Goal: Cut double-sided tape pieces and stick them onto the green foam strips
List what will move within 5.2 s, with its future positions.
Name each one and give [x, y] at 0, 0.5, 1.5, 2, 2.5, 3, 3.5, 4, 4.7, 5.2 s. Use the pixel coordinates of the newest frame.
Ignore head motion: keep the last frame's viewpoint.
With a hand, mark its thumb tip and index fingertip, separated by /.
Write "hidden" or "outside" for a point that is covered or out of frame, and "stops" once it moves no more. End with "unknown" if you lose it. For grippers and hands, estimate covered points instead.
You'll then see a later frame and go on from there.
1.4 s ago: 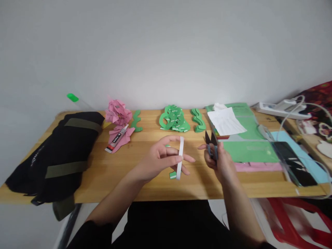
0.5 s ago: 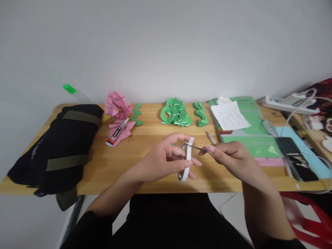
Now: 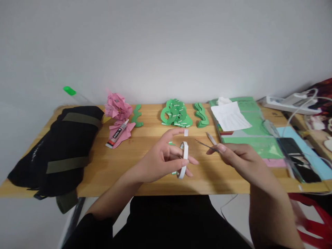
white double-sided tape roll: [183, 160] [183, 153] [185, 157] [183, 156] [151, 112] stops
blue-handled thread snips: [207, 147] [205, 136] [205, 151] [202, 149] [204, 139] [206, 135] [197, 125] [202, 129] [198, 130] [192, 140]
small white tape piece: [186, 132] [181, 126] [175, 116] [175, 115] [159, 104] [148, 96] [167, 114] [171, 111] [176, 111] [171, 109]
small white tape piece: hidden hidden hidden hidden [153, 99] [162, 106] [184, 129] [187, 133] [186, 134] [184, 125]
left hand: [191, 161]/[187, 135] [192, 153]/[182, 127] [193, 150]/[174, 112] [191, 149]/[172, 112] [157, 116]/[140, 89] [161, 113]/[149, 94] [176, 140]/[167, 112] [183, 133]/[172, 109] [185, 135]/[179, 109] [185, 125]/[172, 109]
right hand: [215, 145]/[211, 159] [193, 142]/[187, 143] [211, 149]/[206, 164] [206, 146]/[205, 161] [209, 137]/[205, 152] [212, 131]/[201, 146] [184, 130]/[185, 136] [188, 134]/[188, 140] [187, 133]/[187, 141] [197, 136]/[186, 150]

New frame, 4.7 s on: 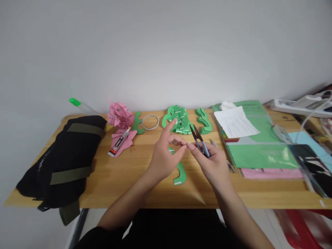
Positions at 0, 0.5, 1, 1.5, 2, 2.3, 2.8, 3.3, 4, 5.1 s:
blue-handled thread snips: [200, 141] [193, 152] [191, 150] [190, 145] [189, 146] [188, 146] [189, 145] [192, 152] [191, 160] [189, 155]
small white tape piece: [176, 121] [171, 120] [170, 121] [168, 119] [166, 118] [166, 117] [169, 117] [178, 111] hidden [159, 142]
small white tape piece: [187, 145] [185, 136] [185, 137] [185, 137] [184, 139] [183, 141] [184, 147] [186, 147] hidden [178, 162]
left hand: [186, 145]/[179, 119] [185, 136]/[172, 118] [186, 138]/[172, 120] [187, 137]/[170, 119] [187, 139]/[168, 117] [185, 140]/[169, 116] [186, 147]/[168, 115] [182, 147]/[179, 113] [184, 161]/[190, 121] [169, 162]/[160, 142]
right hand: [188, 144]/[188, 152] [198, 148]/[188, 162] [195, 147]/[188, 161] [194, 148]/[191, 163] [194, 148]/[196, 166] [193, 150]/[194, 167] [195, 148]/[195, 165] [197, 156]/[202, 168] [198, 162]/[208, 177] [181, 160]/[184, 165]

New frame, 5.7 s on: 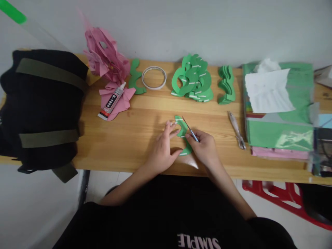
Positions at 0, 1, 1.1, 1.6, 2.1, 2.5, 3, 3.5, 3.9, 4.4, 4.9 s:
blue-handled thread snips: [191, 131] [188, 129] [188, 129] [210, 128] [215, 132] [214, 134] [210, 133] [198, 133] [196, 120] [193, 117] [193, 118]
small white tape piece: [171, 124] [179, 133] [180, 133] [182, 123] hidden hidden hidden hidden hidden hidden [178, 124]
left hand: [181, 149]/[169, 121] [180, 149]/[181, 131] [179, 149]/[182, 132] [187, 151]/[184, 123] [185, 154]/[192, 135] [183, 153]/[182, 132] [177, 154]/[173, 135] [170, 146]/[166, 127] [176, 144]/[182, 131] [172, 144]/[171, 130] [171, 140]/[180, 118]
right hand: [186, 135]/[186, 140] [185, 136]/[185, 138] [186, 136]/[186, 137] [203, 131]/[199, 139] [207, 135]/[205, 140] [205, 136]/[206, 135] [202, 134]/[204, 130] [191, 135]/[193, 129] [189, 123]/[191, 119] [186, 121]/[189, 115] [186, 121]/[190, 115]

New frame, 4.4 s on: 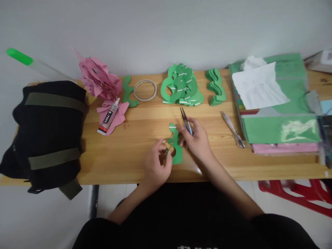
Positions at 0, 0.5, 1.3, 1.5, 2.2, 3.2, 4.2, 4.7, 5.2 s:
blue-handled thread snips: [186, 122] [185, 123] [181, 125] [181, 125] [180, 125] [180, 124] [227, 131] [283, 143] [275, 142]
small white tape piece: hidden [170, 131] [166, 129] [165, 128] [167, 129] [168, 130] [191, 146] [222, 145] [229, 143]
left hand: [168, 151]/[163, 138] [167, 148]/[169, 126] [176, 147]/[161, 123] [177, 147]/[162, 123] [174, 147]/[166, 126] [173, 147]/[166, 126] [175, 186]/[189, 141] [196, 147]/[202, 141] [216, 147]/[220, 153]
right hand: [180, 127]/[183, 120] [179, 127]/[183, 120] [175, 131]/[178, 135] [176, 131]/[178, 135] [177, 132]/[179, 135] [175, 132]/[180, 136] [208, 144]/[199, 147] [238, 151]/[224, 156] [236, 152]/[220, 142]

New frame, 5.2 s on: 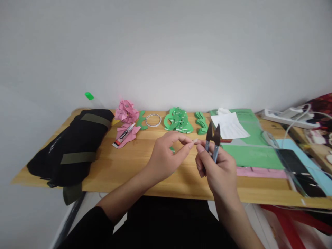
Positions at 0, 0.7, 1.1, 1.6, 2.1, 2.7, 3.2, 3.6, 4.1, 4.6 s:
blue-handled thread snips: [213, 140] [212, 142] [209, 143] [206, 135] [194, 131] [194, 130] [195, 130] [194, 132] [195, 157] [194, 171]
small white tape piece: [196, 142] [196, 134] [193, 138] [194, 130] [184, 110] [190, 113] [190, 115] [191, 119] [187, 138] [186, 158]
left hand: [190, 144]/[192, 147] [191, 143]/[193, 147] [189, 139]/[190, 140] [188, 136]/[190, 139] [185, 119]/[184, 123] [190, 124]/[191, 126] [192, 125]/[192, 127] [194, 131]/[191, 134] [183, 142]/[185, 130] [181, 157]/[184, 144]
right hand: [197, 144]/[193, 144] [198, 145]/[193, 141] [197, 147]/[191, 143] [196, 138]/[190, 139] [198, 129]/[188, 141] [197, 133]/[194, 145] [198, 131]/[197, 146] [197, 134]/[197, 151] [193, 160]/[200, 167] [192, 175]/[199, 180]

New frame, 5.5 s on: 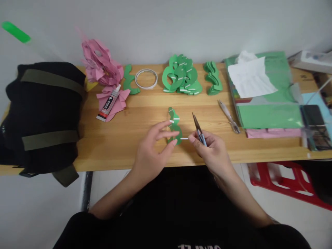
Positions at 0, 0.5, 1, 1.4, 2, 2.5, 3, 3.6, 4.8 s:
blue-handled thread snips: [199, 131] [192, 129] [188, 128] [187, 129] [188, 129] [212, 126] [185, 126] [201, 115] [205, 114]
wavy green foam strip: [175, 127] [175, 127] [174, 127] [175, 127] [174, 126] [175, 127] [176, 124] [181, 121] [178, 78]
small white tape piece: [184, 138] [179, 134] [176, 132] [177, 133] [178, 135] [180, 136] hidden hidden hidden
left hand: [175, 139]/[171, 122] [191, 177]/[186, 155] [192, 166]/[185, 153] [195, 164]/[184, 151] [198, 164]/[184, 149] [175, 156]/[179, 159] [173, 137]/[167, 113] [173, 122]/[167, 104] [172, 58]/[170, 62]
right hand: [187, 136]/[190, 142] [184, 132]/[187, 140] [183, 133]/[184, 139] [184, 135]/[182, 140] [183, 134]/[184, 139] [202, 131]/[203, 132] [179, 131]/[185, 136] [192, 118]/[197, 128] [198, 116]/[199, 125]

